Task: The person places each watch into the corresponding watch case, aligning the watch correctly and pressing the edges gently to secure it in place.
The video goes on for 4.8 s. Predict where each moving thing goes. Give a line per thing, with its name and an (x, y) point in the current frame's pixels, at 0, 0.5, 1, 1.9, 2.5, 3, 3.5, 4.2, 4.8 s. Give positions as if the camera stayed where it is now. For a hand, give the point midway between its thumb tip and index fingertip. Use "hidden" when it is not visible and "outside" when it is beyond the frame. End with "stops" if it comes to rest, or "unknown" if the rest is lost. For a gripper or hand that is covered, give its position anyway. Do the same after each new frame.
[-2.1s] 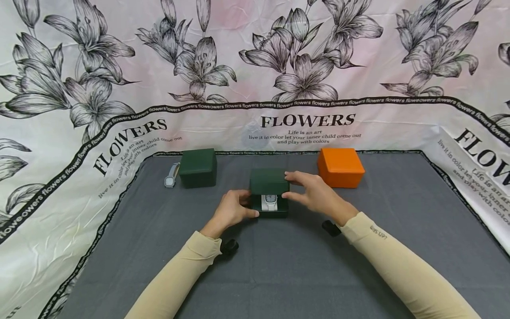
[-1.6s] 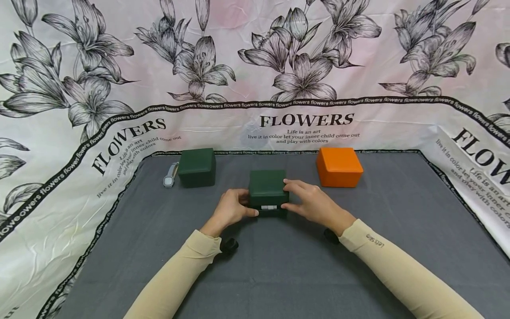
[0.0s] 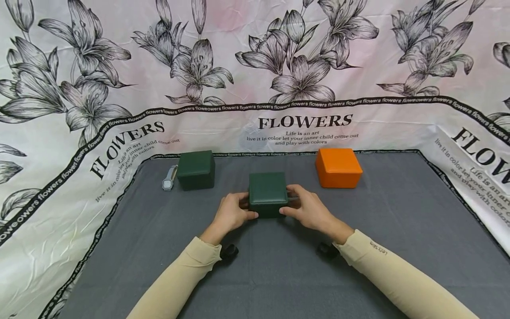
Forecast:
dark green watch case: (269, 195) (269, 192) (276, 181) (273, 167) stops
left hand: (262, 203) (263, 200) (271, 188) (268, 173) (268, 172) (258, 178) (249, 186) (223, 182) (202, 176)
right hand: (289, 197) (290, 194) (295, 181) (291, 167) (291, 168) (294, 175) (276, 183) (245, 184) (229, 176)

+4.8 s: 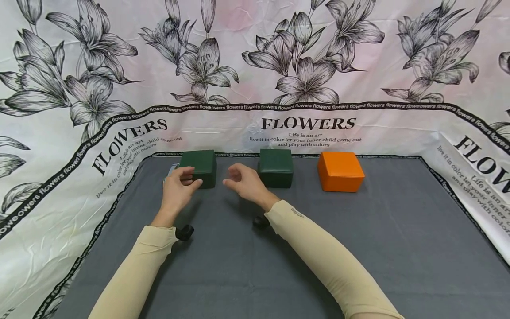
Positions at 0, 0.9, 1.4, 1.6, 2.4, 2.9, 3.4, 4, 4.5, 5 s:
dark green watch case: (199, 167) (196, 168) (196, 168) (196, 168) (200, 175) (205, 182) (217, 188) (231, 194) (244, 197) (255, 200)
left hand: (205, 175) (190, 169) (190, 169) (191, 169) (195, 178) (200, 186) (210, 194) (224, 199) (237, 203) (248, 206)
right hand: (232, 176) (216, 170) (216, 167) (216, 166) (221, 172) (226, 180) (236, 188) (252, 194) (264, 197) (277, 200)

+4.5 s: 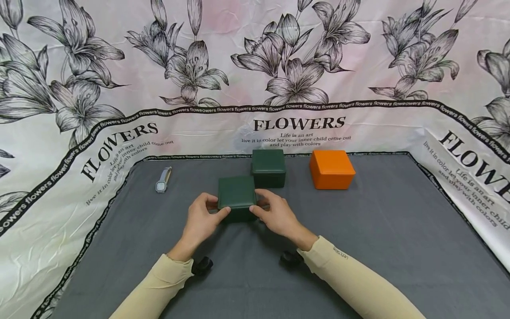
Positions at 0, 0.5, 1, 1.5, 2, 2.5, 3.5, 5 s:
dark green watch case: (237, 198) (248, 201) (257, 202) (263, 204) stops
left hand: (230, 204) (242, 207) (249, 209) (256, 209) (259, 211) (258, 219) stops
right hand: (257, 197) (270, 200) (278, 202) (285, 206) (289, 207) (289, 208) (289, 209) (289, 195)

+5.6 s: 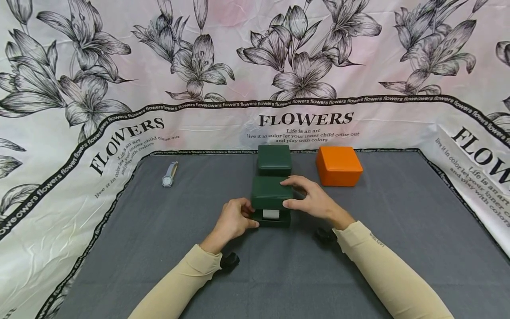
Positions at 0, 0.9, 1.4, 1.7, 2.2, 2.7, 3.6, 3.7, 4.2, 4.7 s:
dark green watch case: (272, 201) (272, 202) (272, 199) (271, 197) (271, 194) stops
left hand: (263, 217) (263, 218) (263, 219) (263, 219) (263, 219) (264, 219) (247, 207) (243, 204) (222, 193) (201, 186)
right hand: (287, 191) (289, 179) (291, 171) (291, 165) (291, 158) (291, 157) (299, 184) (296, 189) (284, 200) (279, 205)

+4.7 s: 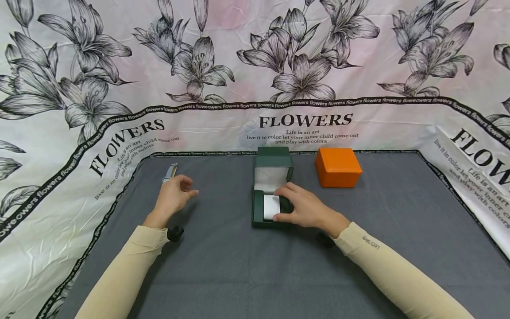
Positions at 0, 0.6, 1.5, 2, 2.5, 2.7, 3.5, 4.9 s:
light blue wristwatch: (170, 173) (170, 173) (169, 176) (170, 176) (172, 176) (172, 177) (175, 177) (237, 189)
left hand: (201, 187) (186, 182) (174, 183) (175, 183) (176, 182) (176, 182) (179, 182) (240, 201)

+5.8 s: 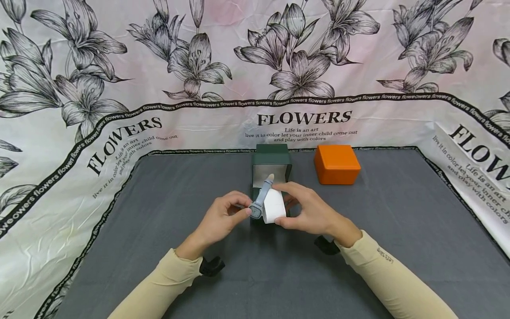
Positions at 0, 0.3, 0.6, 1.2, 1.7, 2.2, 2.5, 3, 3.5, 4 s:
light blue wristwatch: (260, 201) (264, 202) (265, 204) (263, 205) (266, 203) (272, 196) (272, 192) (272, 196) (270, 198) (267, 204)
white watch cushion: (274, 206) (278, 202) (279, 201) (278, 201) (280, 199) (285, 191) (285, 188) (283, 191) (282, 192) (278, 198)
left hand: (258, 209) (264, 210) (266, 211) (267, 210) (269, 211) (273, 204) (273, 200) (273, 203) (268, 200) (271, 205)
right hand: (279, 203) (283, 200) (284, 199) (283, 199) (285, 197) (290, 190) (290, 184) (291, 184) (289, 186) (285, 192)

